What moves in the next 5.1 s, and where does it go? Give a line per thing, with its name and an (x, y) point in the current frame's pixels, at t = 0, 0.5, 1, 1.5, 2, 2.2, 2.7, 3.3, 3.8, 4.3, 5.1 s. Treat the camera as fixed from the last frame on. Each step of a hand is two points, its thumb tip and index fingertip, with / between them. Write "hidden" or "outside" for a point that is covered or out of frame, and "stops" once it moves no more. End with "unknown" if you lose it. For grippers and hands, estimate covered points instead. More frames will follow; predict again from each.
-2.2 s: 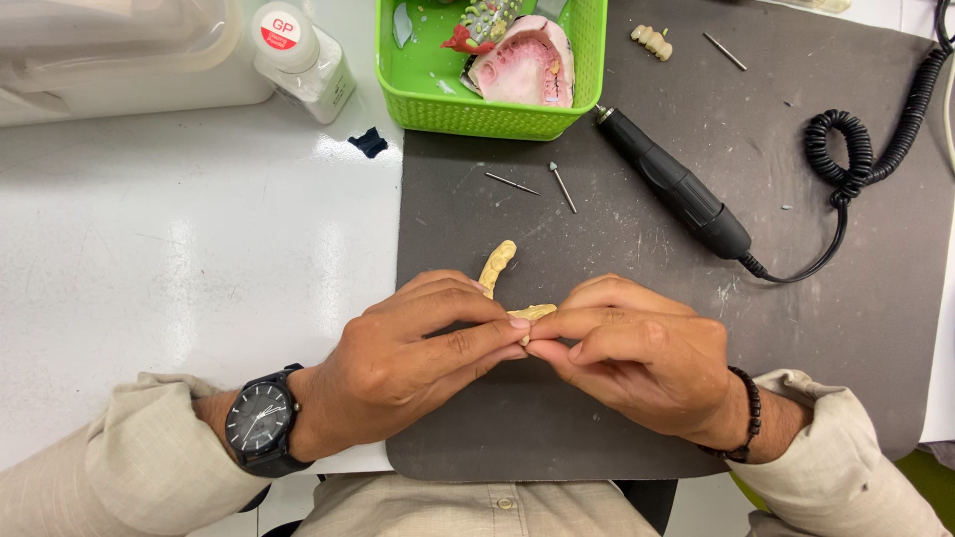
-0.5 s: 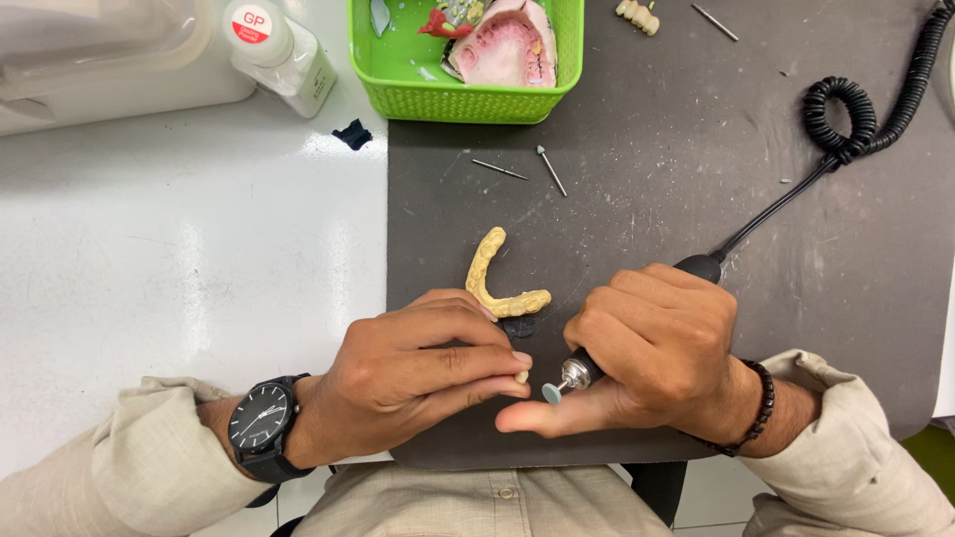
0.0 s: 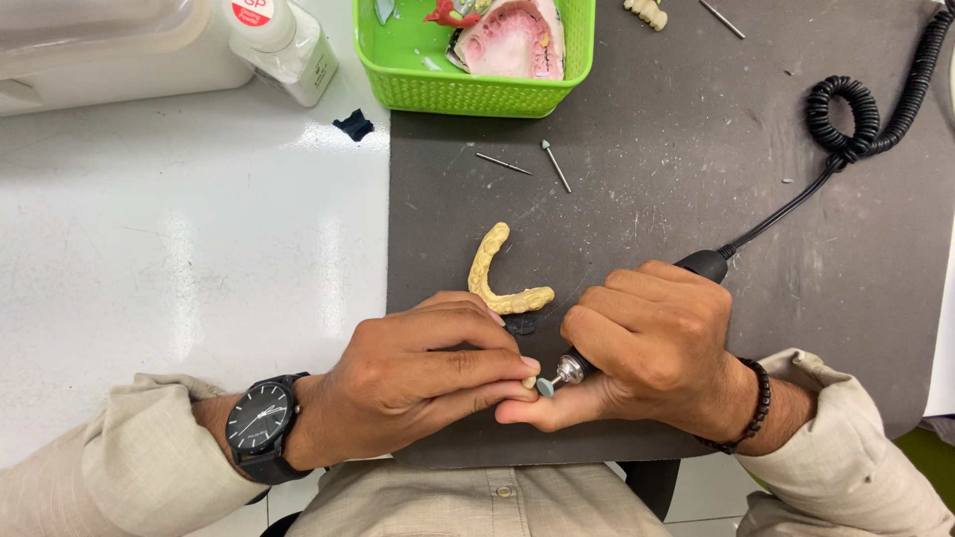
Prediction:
yellow dental arch model: (483, 291) (483, 291) (483, 291) (483, 291) (483, 291) (483, 291) (490, 292) (489, 289) (490, 290) (492, 290) (501, 280)
black rotary dental handpiece: (639, 313) (636, 313) (635, 313) (635, 312) (687, 233) (693, 201) (715, 181) stops
small tooth crown: (530, 382) (529, 380) (528, 378) (528, 378) (501, 318) hidden hidden hidden hidden hidden hidden
left hand: (517, 401)/(526, 363) (516, 399)/(528, 362) (517, 400)/(528, 363) (517, 399)/(527, 364) (499, 339)/(497, 308) (493, 331)/(490, 309) (502, 330)/(499, 314) (498, 330)/(495, 313) (492, 332)/(499, 315) (496, 331)/(500, 315) (489, 312)/(490, 289)
right hand: (498, 411)/(620, 359) (497, 413)/(616, 358) (496, 412)/(612, 358) (497, 411)/(614, 357) (619, 224)/(639, 200) (631, 185)/(647, 133) (530, 331)/(525, 302) (527, 334)/(523, 302) (528, 335)/(524, 303) (526, 334)/(524, 303) (524, 307)/(521, 282)

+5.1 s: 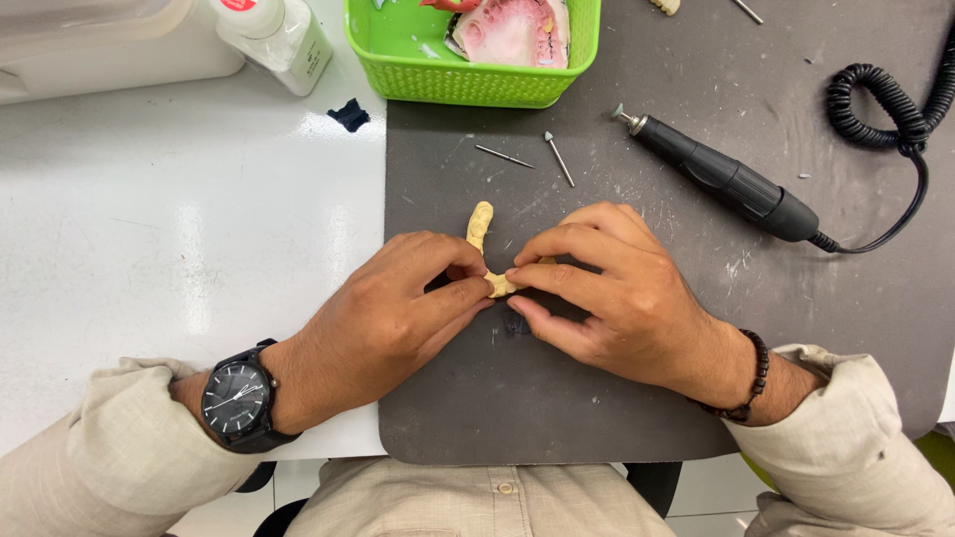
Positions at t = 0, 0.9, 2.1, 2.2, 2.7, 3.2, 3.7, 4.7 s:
yellow dental arch model: (495, 280) (488, 269) (542, 284) (542, 284) (540, 281) (533, 281) stops
left hand: (483, 312)/(485, 289) (461, 284)/(472, 253) (479, 321)/(512, 286) (477, 325)/(514, 284) (477, 323)/(514, 281) (480, 324)/(516, 288) (479, 321)/(514, 287) (476, 316)/(516, 288)
right hand: (521, 307)/(517, 282) (528, 324)/(521, 279) (531, 294)/(530, 272) (532, 298)/(532, 277) (527, 286)/(526, 268) stops

